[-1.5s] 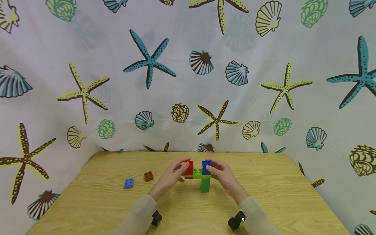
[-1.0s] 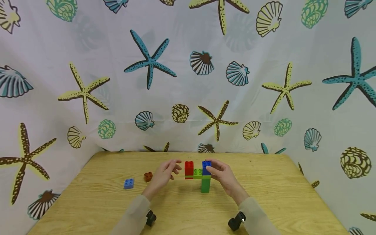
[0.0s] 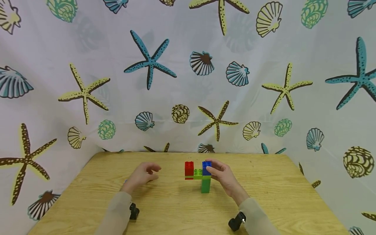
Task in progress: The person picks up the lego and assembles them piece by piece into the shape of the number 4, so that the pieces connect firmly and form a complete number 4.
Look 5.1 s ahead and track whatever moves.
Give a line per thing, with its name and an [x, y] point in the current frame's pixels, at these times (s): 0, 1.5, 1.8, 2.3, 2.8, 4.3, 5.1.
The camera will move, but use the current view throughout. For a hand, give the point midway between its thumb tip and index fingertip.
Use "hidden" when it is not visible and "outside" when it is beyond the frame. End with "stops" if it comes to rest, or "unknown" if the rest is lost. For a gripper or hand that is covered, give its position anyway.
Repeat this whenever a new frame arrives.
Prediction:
brown lego brick: hidden hidden hidden [159, 166] [168, 158] [195, 157] [204, 160]
left hand: [153, 166] [151, 171] [153, 167] [158, 160] [165, 153] [187, 153] [195, 155]

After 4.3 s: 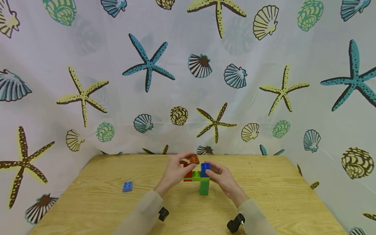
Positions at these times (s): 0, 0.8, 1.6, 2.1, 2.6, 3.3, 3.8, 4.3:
brown lego brick: [193, 159] [203, 162] [205, 164] stops
left hand: [186, 155] [193, 157] [196, 158] [195, 159] [196, 159] [196, 159] [195, 159] [188, 155]

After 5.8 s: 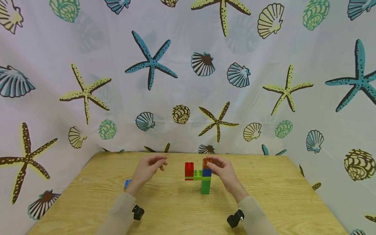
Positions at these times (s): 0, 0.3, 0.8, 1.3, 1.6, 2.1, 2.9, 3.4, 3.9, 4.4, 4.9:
light blue lego brick: [127, 184] [127, 184] [127, 184] [127, 184] [127, 184] [130, 184] [134, 181] [143, 175] [149, 172] [155, 165] [163, 160]
left hand: [159, 154] [151, 157] [143, 166] [134, 171] [129, 174] [130, 176] [134, 174] [142, 168] [147, 165] [152, 159] [158, 155]

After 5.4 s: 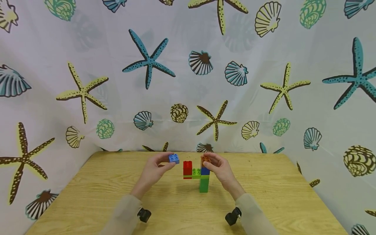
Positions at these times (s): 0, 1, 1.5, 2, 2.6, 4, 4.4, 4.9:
light blue lego brick: [174, 159] [187, 160] stops
left hand: [167, 154] [179, 155] [180, 155] [179, 153] [181, 152] [181, 157] stops

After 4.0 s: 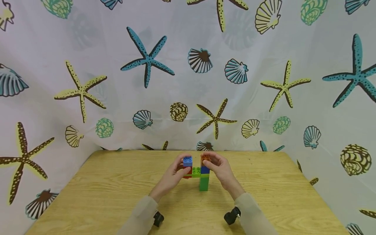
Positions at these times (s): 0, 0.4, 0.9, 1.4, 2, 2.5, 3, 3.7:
brown lego brick: [205, 160] [205, 159] [205, 160] [205, 159] [202, 155] [200, 158] [200, 161] [199, 165]
left hand: [181, 157] [181, 158] [180, 157] [178, 155] [174, 156] [173, 158] [173, 159] [173, 164]
right hand: [193, 153] [193, 153] [193, 155] [194, 159] [193, 159] [191, 163] [191, 165] [191, 168]

